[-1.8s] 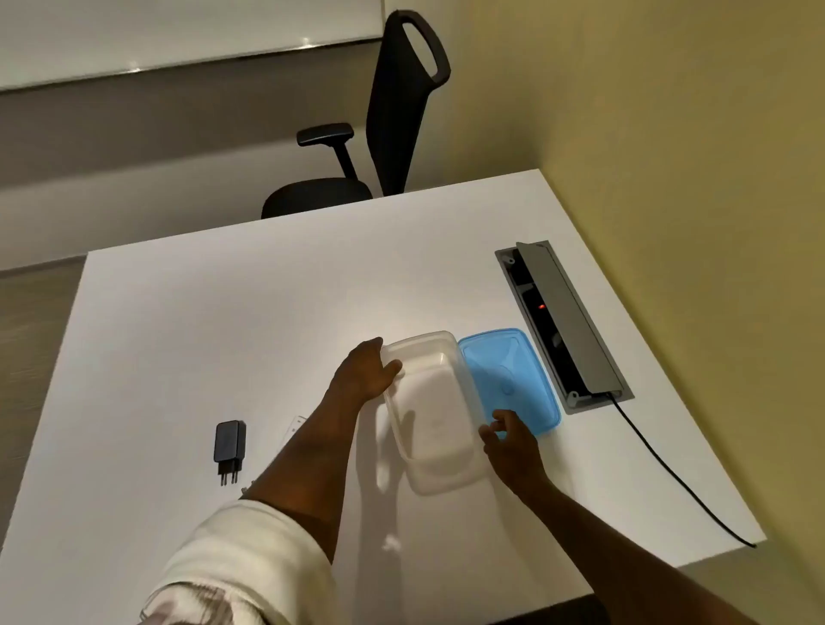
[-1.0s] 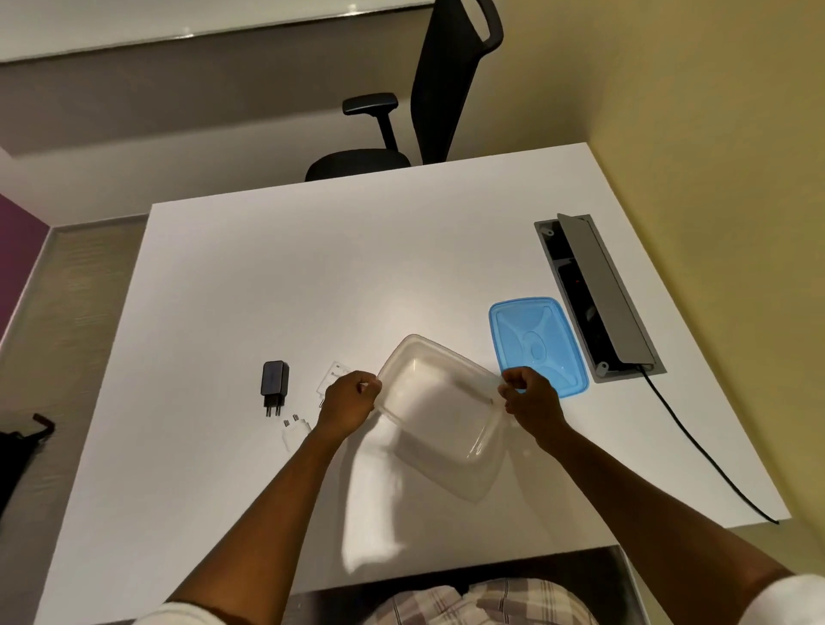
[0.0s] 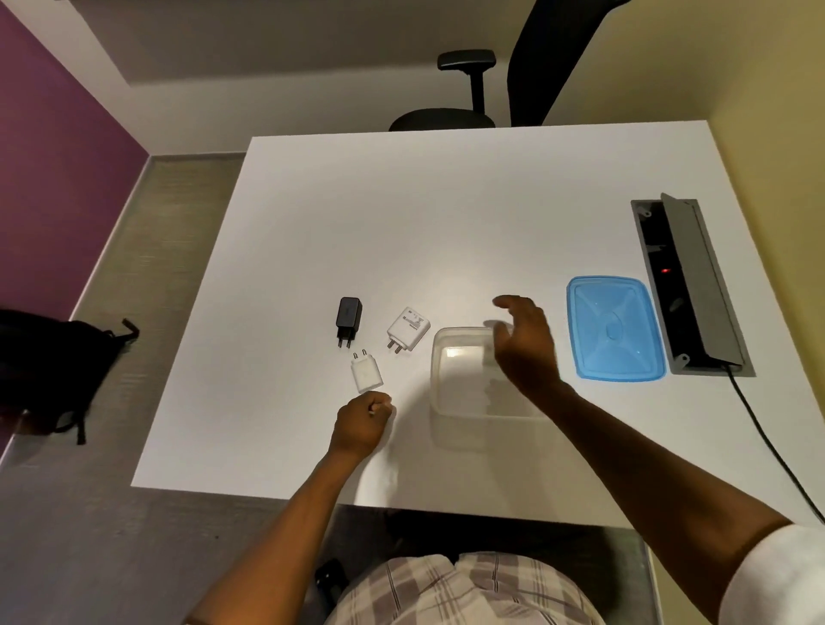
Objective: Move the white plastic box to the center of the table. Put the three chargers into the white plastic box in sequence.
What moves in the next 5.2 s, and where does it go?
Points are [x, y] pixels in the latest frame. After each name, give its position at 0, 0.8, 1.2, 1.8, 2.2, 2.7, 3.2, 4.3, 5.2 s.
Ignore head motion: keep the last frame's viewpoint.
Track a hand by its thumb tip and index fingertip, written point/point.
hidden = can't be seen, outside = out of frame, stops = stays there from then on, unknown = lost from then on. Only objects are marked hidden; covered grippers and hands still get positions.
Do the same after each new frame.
small white charger: [366, 372] [356, 377] [365, 374] [460, 369] [451, 373] stops
large white charger with label: [409, 329] [409, 329] [409, 329] [409, 329] [409, 329] [409, 329] [401, 331] [462, 345] [484, 375]
left hand: [385, 407]/[390, 410] [346, 414]/[328, 382] [353, 410]/[328, 382] [366, 402]/[341, 374] stops
right hand: [504, 327]/[497, 305] [357, 398]/[358, 354] [354, 394]/[362, 353] [452, 394]/[463, 355] [447, 395]/[456, 356] [438, 359]/[445, 331] [420, 333]/[392, 320] [439, 350]/[472, 347] [484, 359]/[497, 385]

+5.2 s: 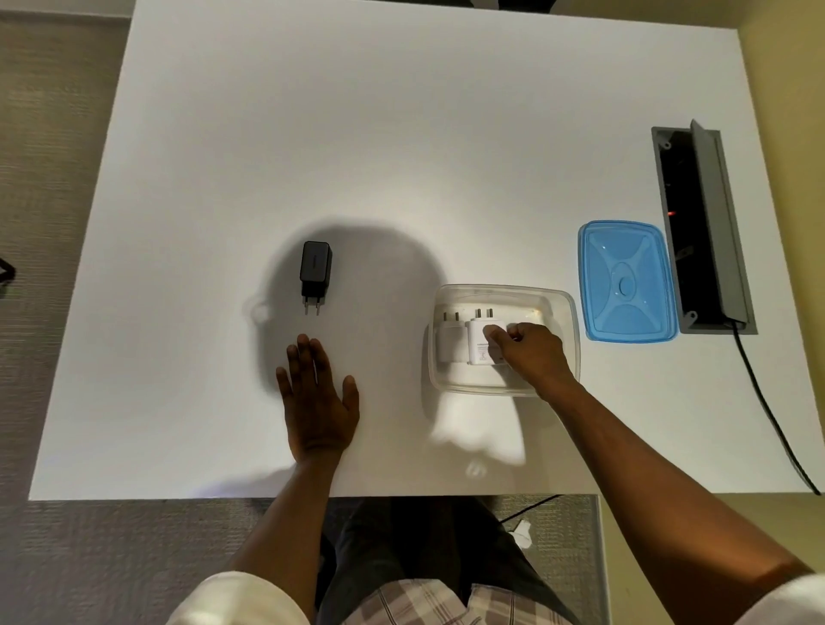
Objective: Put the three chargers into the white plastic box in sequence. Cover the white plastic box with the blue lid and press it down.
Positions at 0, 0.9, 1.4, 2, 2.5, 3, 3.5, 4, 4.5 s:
black charger: [316, 269] [316, 269] [313, 275] [345, 259] [534, 314] [523, 335] [516, 345] stops
left hand: [345, 378]/[310, 344] [345, 378]/[308, 344] [345, 377]/[310, 344] [347, 375]/[312, 343] [345, 378]/[310, 344] [343, 378]/[309, 345] [345, 379]/[310, 346] [360, 363]/[323, 326] [532, 238]/[515, 218]
right hand: [492, 325]/[504, 354] [373, 279]/[350, 257] [329, 257]/[297, 254] [364, 266]/[365, 250] [526, 332]/[551, 331] [509, 349]/[543, 342] [508, 357]/[533, 355] [559, 331]/[567, 336] [680, 317]/[683, 311]

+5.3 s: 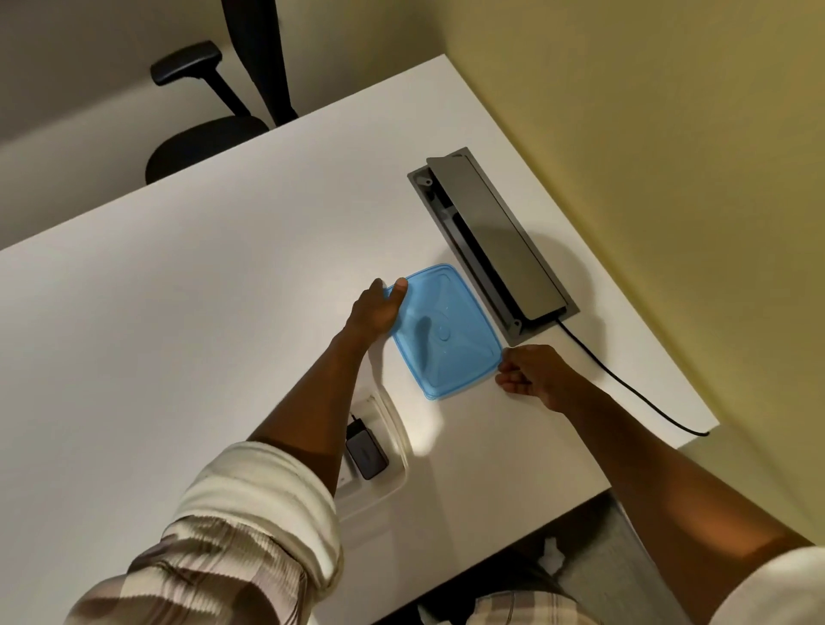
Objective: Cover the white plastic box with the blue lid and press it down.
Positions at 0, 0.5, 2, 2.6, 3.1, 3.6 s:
blue plastic lid: [445, 330] [414, 318] [328, 462] stops
left hand: [402, 279]/[387, 294] [335, 279]/[356, 296] [273, 487]/[240, 454] [264, 493]/[237, 455] [301, 479]/[268, 440] [316, 470]/[264, 434]
right hand: [502, 353]/[500, 362] [477, 336]/[477, 346] [384, 482]/[386, 444] [373, 474]/[377, 434] [330, 456]/[336, 398] [330, 457]/[343, 398]

